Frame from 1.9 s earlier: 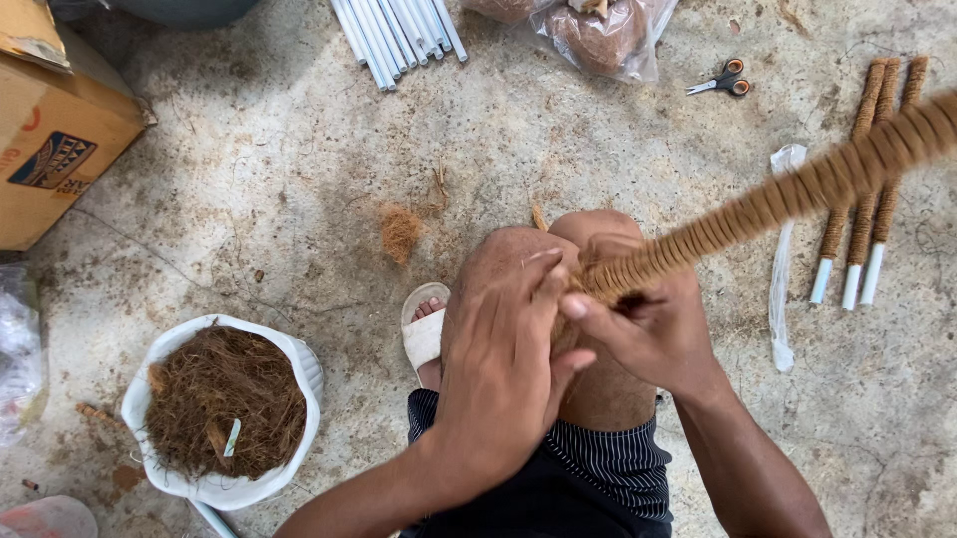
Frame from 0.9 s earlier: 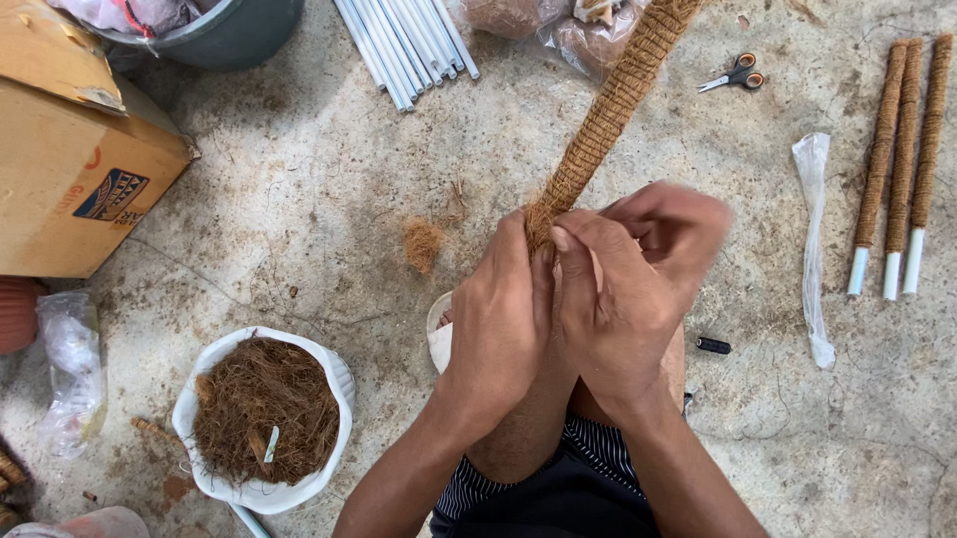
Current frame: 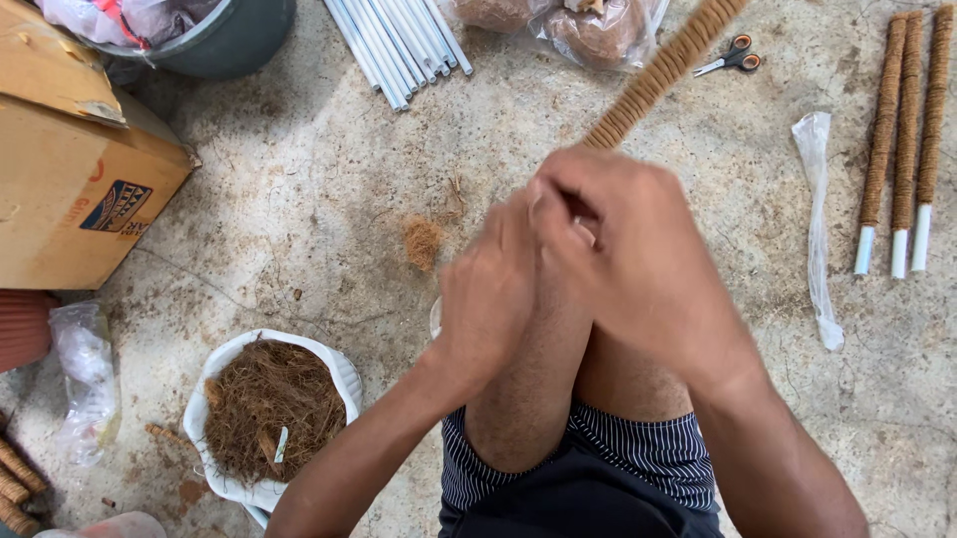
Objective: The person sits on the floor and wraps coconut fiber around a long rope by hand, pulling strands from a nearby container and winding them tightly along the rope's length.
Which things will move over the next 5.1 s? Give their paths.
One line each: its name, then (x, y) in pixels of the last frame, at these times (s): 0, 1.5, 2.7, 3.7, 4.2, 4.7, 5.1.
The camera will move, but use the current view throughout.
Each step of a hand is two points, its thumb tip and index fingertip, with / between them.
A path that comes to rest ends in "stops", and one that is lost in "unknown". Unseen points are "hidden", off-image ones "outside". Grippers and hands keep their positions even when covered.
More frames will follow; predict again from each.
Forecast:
coconut fiber wrapped pole: (658, 78) (584, 176) (646, 120) (583, 155) (568, 164) (547, 164) (535, 165)
left hand: (525, 221)/(518, 201) (507, 321)/(574, 312) (545, 266)/(526, 225) (517, 280)/(529, 224) (491, 292)/(547, 292) (481, 291)/(528, 316) (485, 284)/(535, 278)
right hand: (555, 193)/(555, 227) (544, 339)/(554, 325) (534, 245)/(547, 281) (561, 275)/(578, 314) (550, 291)/(562, 317) (549, 275)/(555, 312) (550, 264)/(562, 292)

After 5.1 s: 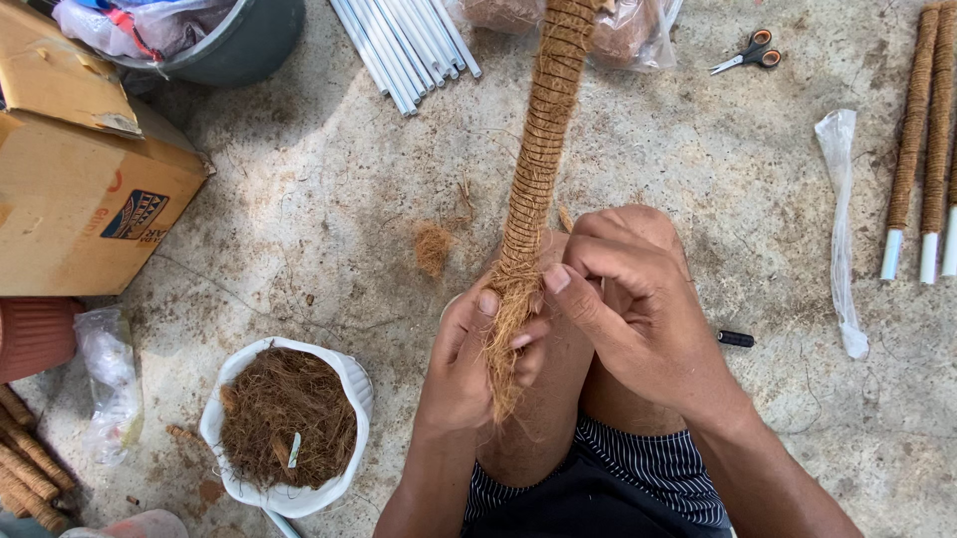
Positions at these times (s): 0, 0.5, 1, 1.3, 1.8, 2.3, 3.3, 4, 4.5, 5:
coconut fiber wrapped pole: (535, 172) (511, 162) (534, 156) (546, 156) (545, 155) (588, 173) (607, 178) (546, 154) (564, 179) (589, 180)
thin black thread: hidden hidden hidden (589, 254) (579, 276) (570, 296) hidden (535, 272) hidden hidden
left hand: (485, 294)/(538, 287) (477, 291)/(529, 269) (486, 296)/(546, 283) (490, 306)/(551, 291) (496, 289)/(547, 274) (507, 316)/(568, 282) (473, 287)/(564, 266) (498, 285)/(512, 275) (494, 322)/(540, 358) (465, 286)/(547, 284)
right hand: (549, 276)/(563, 304) (558, 274)/(568, 300) (558, 270)/(555, 288) (668, 215)/(646, 209) (578, 297)/(583, 323) (583, 301)/(639, 347) (561, 320)/(603, 343) (545, 281)/(563, 291) (554, 320)/(570, 328) (557, 321)/(576, 335)

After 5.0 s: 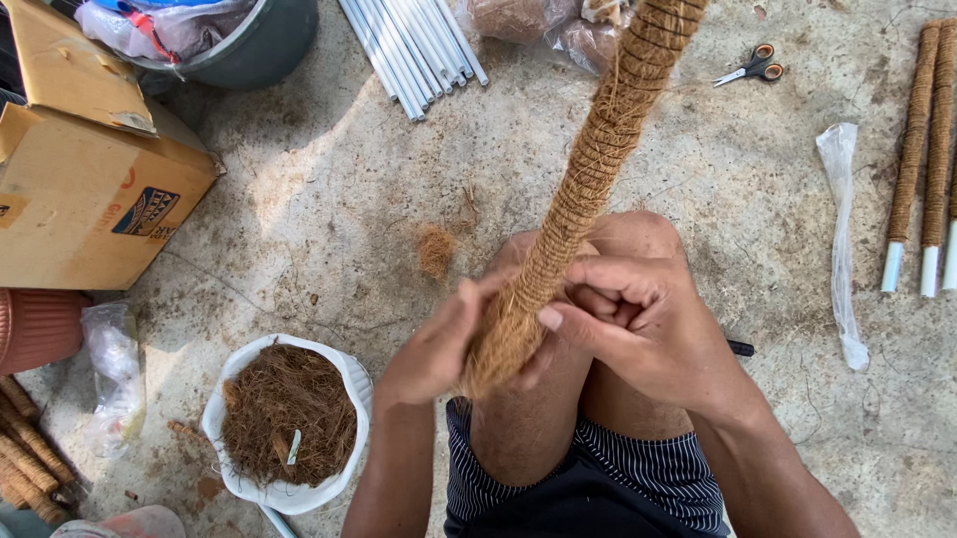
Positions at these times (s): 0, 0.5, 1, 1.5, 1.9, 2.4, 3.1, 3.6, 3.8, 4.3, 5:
coconut fiber wrapped pole: (589, 179) (551, 138) (554, 164) (550, 164) (560, 158) (575, 148) (591, 143) (594, 144) (619, 140) (681, 141) (582, 131)
left hand: (467, 280)/(547, 281) (507, 275)/(504, 253) (486, 305)/(534, 287) (495, 272)/(539, 312) (475, 277)/(502, 240) (513, 289)/(501, 272) (506, 271)/(498, 266) (525, 296)/(498, 270) (539, 336)/(519, 299) (546, 327)/(526, 319) (536, 245)/(512, 228)
right hand: (556, 317)/(575, 330) (543, 266)/(541, 252) (551, 300)/(610, 333) (555, 271)/(549, 271) (548, 266)/(568, 286) (547, 245)/(542, 241) (554, 244)/(563, 255) (553, 240)/(561, 248) (567, 246)/(558, 225) (590, 252)/(612, 273) (548, 241)/(543, 237)

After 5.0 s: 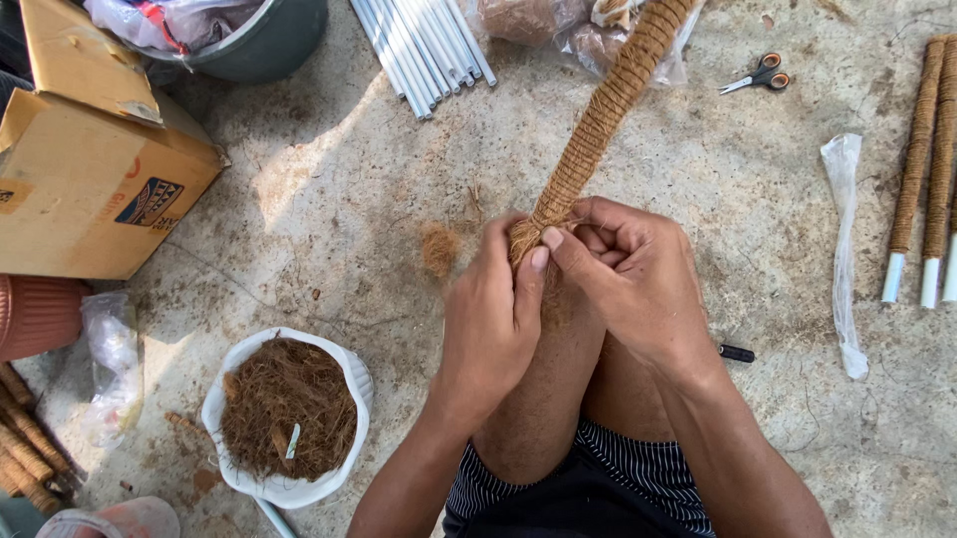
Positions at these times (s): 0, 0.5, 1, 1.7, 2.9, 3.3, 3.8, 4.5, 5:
coconut fiber wrapped pole: (595, 131) (543, 152) (550, 175) (561, 166) (613, 146) (619, 147) (616, 146) (619, 147) (643, 143)
left hand: (545, 244)/(520, 227) (507, 259)/(525, 237) (485, 269)/(535, 312) (428, 253)/(518, 265) (481, 315)/(477, 308) (492, 321)/(481, 299) (459, 328)/(444, 304) (437, 328)/(430, 299) (400, 333)/(393, 314)
right hand: (557, 241)/(551, 237) (550, 246)/(581, 281) (549, 277)/(608, 315) (545, 267)/(580, 298) (576, 218)/(573, 230) (581, 209)/(584, 234) (575, 213)/(588, 243) (577, 209)/(585, 237) (615, 185)/(636, 234)

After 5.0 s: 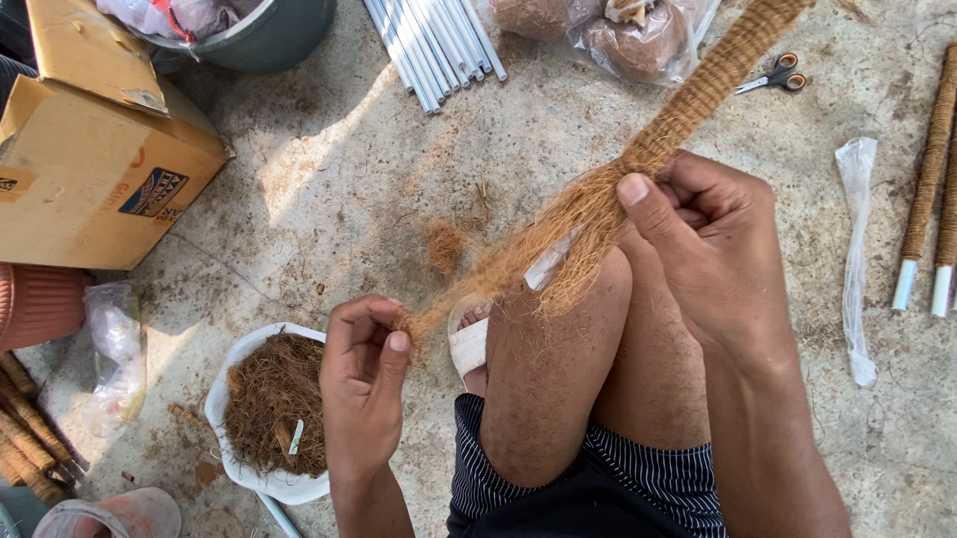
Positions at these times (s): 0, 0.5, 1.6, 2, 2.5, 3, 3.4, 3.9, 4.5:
coconut fiber wrapped pole: (658, 142) (644, 132) (619, 117) (641, 117) (655, 116) (676, 118) (665, 114) (650, 128) (580, 146)
left hand: (405, 331)/(397, 311) (349, 303)/(312, 284) (553, 214)/(526, 186) (555, 224)/(530, 199) (554, 227)/(528, 201) (574, 231)/(554, 235) (560, 230)/(532, 204) (543, 243)/(554, 263) (504, 233)/(539, 292)
right hand: (627, 185)/(648, 234) (609, 179)/(642, 231) (569, 204)/(566, 217) (577, 201)/(584, 238) (626, 183)/(611, 237) (618, 212)/(611, 229) (610, 234)/(611, 251) (595, 242)/(594, 255) (576, 241)/(572, 247)

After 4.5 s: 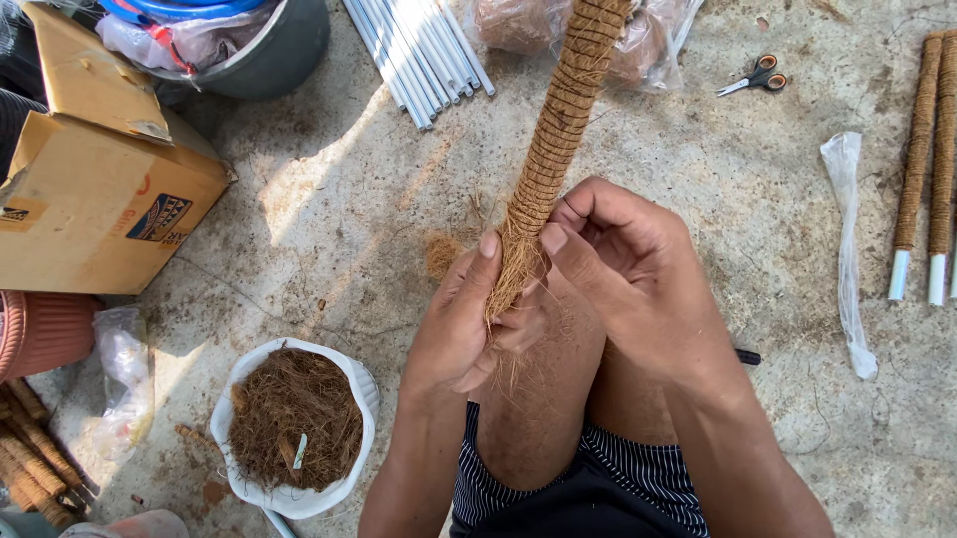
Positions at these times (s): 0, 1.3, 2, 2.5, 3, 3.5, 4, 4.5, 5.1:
coconut fiber wrapped pole: (550, 149) (549, 146) (622, 169) (604, 163) (616, 144) (598, 131) (534, 151) (546, 133) (534, 147)
thin black thread: hidden hidden hidden hidden hidden hidden hidden (677, 288) (591, 193)
left hand: (485, 236)/(522, 292) (487, 256)/(540, 292) (511, 276)/(547, 339) (510, 279)/(547, 330) (452, 283)/(461, 233) (533, 255)/(507, 223) (494, 215)/(535, 239) (517, 220)/(548, 240) (508, 234)/(527, 264)
right hand: (551, 240)/(548, 246) (559, 261)/(570, 276) (569, 313)/(552, 264) (545, 301)/(538, 272) (532, 274)/(563, 295) (535, 240)/(531, 235) (553, 205)/(533, 198) (553, 212)/(544, 199) (678, 181)/(674, 160)

